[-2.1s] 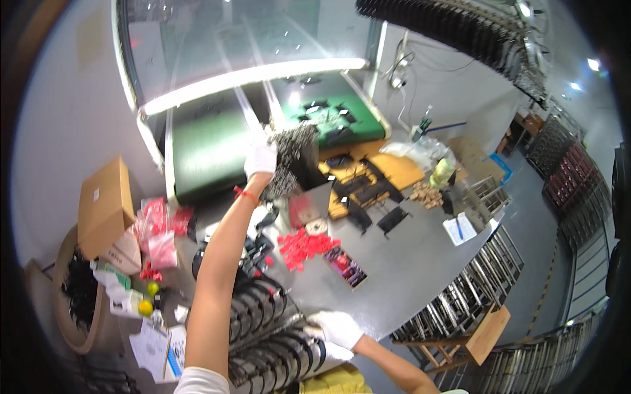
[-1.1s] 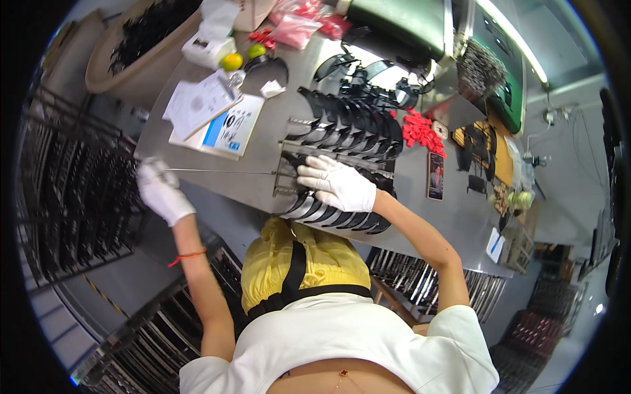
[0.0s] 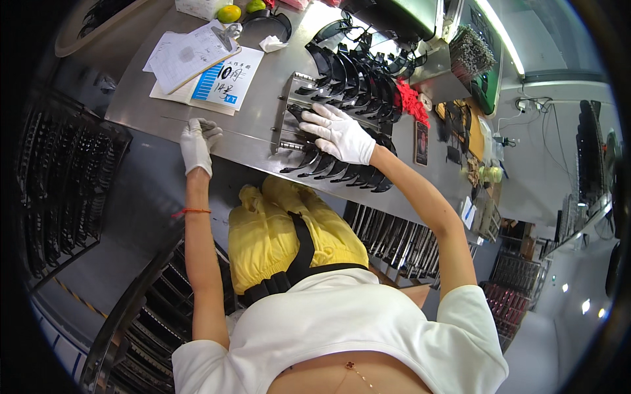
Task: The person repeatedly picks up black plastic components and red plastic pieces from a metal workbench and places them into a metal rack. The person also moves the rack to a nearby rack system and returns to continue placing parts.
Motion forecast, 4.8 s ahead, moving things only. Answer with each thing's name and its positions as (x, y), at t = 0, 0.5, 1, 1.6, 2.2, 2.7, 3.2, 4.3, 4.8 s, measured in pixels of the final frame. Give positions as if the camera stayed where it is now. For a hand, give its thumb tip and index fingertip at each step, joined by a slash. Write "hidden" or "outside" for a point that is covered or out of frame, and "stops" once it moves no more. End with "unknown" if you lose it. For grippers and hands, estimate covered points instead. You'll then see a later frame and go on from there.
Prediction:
thin metal rod: (222, 134) (243, 140) (278, 145) hidden hidden hidden hidden hidden hidden
slotted metal lens rack: (337, 123) (337, 123) (337, 123) (341, 131) (338, 129) (332, 127) (239, 226) (193, 279) (206, 269)
left hand: (194, 117)/(206, 120) (213, 129)/(223, 134) (236, 134)/(241, 141) (256, 147)/(254, 141) (259, 150)/(250, 142) (305, 183)/(303, 175) (245, 258)/(241, 250) (195, 281)/(188, 288) (215, 269)/(203, 281)
right hand: (319, 141)/(304, 124) (317, 144)/(303, 125) (311, 145)/(299, 127) (363, 152)/(353, 134) (392, 152)/(385, 149) (375, 184)/(378, 184) (328, 222)/(332, 211) (283, 165)/(265, 166) (286, 167)/(269, 167)

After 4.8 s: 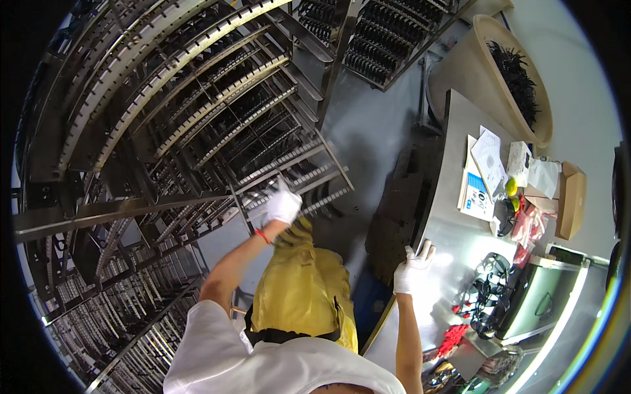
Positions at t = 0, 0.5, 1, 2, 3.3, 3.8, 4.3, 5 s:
slotted metal lens rack: (294, 182) (296, 187) (274, 153) (270, 143) hidden hidden hidden hidden
black plastic lens sprue: hidden hidden hidden hidden hidden hidden (532, 280) (509, 225)
left hand: (293, 192)/(276, 176) (294, 194)/(278, 180) (275, 166)/(262, 159) (275, 157)/(278, 147) (418, 283)/(402, 289) (511, 268)/(513, 264) (524, 288)/(523, 285) (509, 234)/(497, 232)
right hand: (409, 263)/(409, 249) (411, 270)/(409, 257) (412, 277)/(411, 263) (409, 276)/(409, 265) (459, 307)/(454, 303) (508, 295)/(506, 292) (512, 327)/(509, 317) (471, 285)/(463, 283)

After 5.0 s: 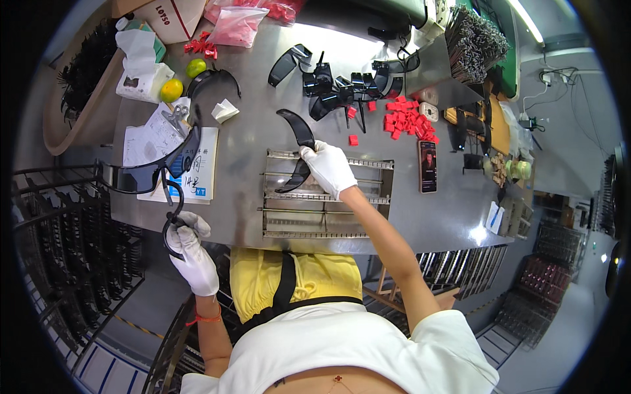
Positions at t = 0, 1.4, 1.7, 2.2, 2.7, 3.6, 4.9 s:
curved black lens: (148, 172) (316, 159) stops
curved black lens: hidden hidden hidden hidden hidden (313, 55) (369, 102)
black plastic lens sprue: hidden hidden hidden hidden (296, 45) (286, 45) (215, 33)
right hand: (303, 150)/(303, 158) (313, 145)/(322, 144) (315, 147)/(322, 145) (309, 138)/(317, 142) (376, 81)/(365, 66) (332, 67)/(326, 52) (367, 91)/(379, 95)

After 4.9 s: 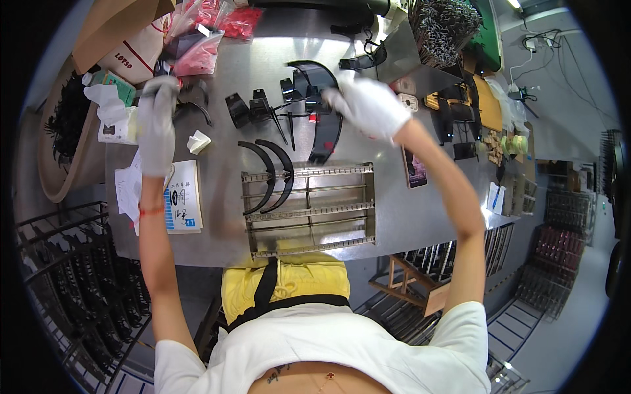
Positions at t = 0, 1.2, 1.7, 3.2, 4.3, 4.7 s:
curved black lens: (330, 110) (306, 176) stops
curved black lens: hidden (258, 201) (337, 167) (324, 175) stops
curved black lens: hidden hidden hidden (381, 135) (341, 174) (341, 174)
curved black lens: hidden hidden hidden (237, 75) (369, 170) (353, 174)
black plastic lens sprue: (163, 79) (185, 247) hidden hidden hidden hidden
black plastic lens sprue: (276, 123) (276, 123) (276, 123) (320, 106) hidden hidden
left hand: (166, 93)/(176, 89) (147, 219)/(163, 242) (106, 185)/(93, 170) (275, 80)/(286, 91) (116, 139)/(123, 117) (247, 108)/(252, 83)
right hand: (326, 100)/(341, 100) (303, 157)/(314, 156) (331, 155)/(335, 163) (368, 129)/(352, 126) (363, 160)/(365, 175) (346, 160)/(356, 174)

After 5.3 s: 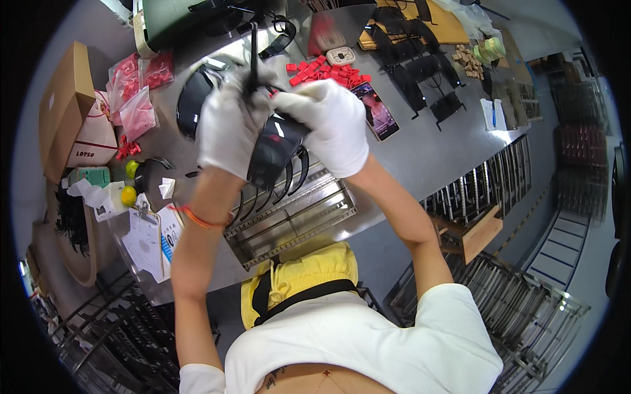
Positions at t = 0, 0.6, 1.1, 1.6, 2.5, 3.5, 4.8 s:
curved black lens: (276, 146) (319, 149) (313, 142) stops
curved black lens: (193, 101) (191, 217) (274, 248) (260, 260) (255, 258) (262, 266) (262, 266)
curved black lens: hidden hidden hidden hidden hidden (280, 48) (291, 243)
curved black lens: hidden hidden hidden hidden hidden (240, 74) (173, 299)
black plastic lens sprue: (253, 74) (234, 219) hidden hidden hidden hidden hidden
black plastic lens sprue: hidden hidden hidden hidden hidden (267, 72) (202, 300)
left hand: (229, 73)/(251, 72) (220, 208)/(224, 211) (176, 284)/(171, 275) (56, 237)/(41, 239) (106, 231)/(89, 220) (230, 139)/(249, 131) (197, 290)/(203, 286)
right hand: (289, 115)/(280, 94) (302, 127)/(319, 121) (262, 241)/(272, 232) (252, 248)/(257, 243) (238, 237)/(247, 219) (288, 75)/(295, 87) (268, 236)/(280, 226)

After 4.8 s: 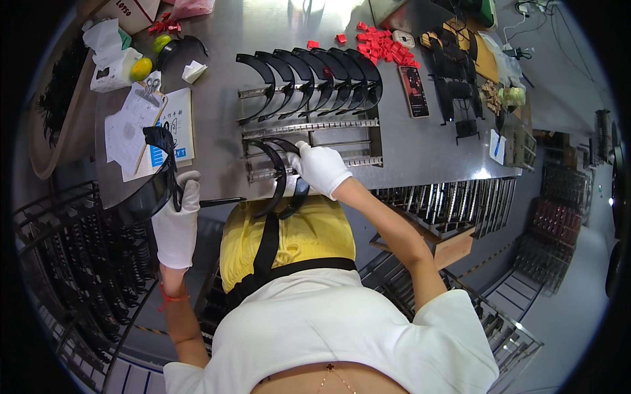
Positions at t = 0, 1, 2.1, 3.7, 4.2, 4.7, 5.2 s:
curved black lens: (150, 187) (318, 169) hidden (316, 173) stops
curved black lens: hidden hidden (350, 57) (335, 171) stops
curved black lens: hidden hidden (267, 17) (363, 173) (353, 170) stops
black plastic lens sprue: hidden hidden (300, 53) (78, 280) hidden hidden hidden
thin metal rod: hidden hidden hidden hidden hidden outside (92, 64)
right hand: (289, 156)/(300, 153) (306, 151)/(315, 152) (353, 46)/(346, 23) (349, 151)/(356, 143) (341, 143)/(327, 130) (366, 146)/(362, 139) (349, 77)/(339, 62)

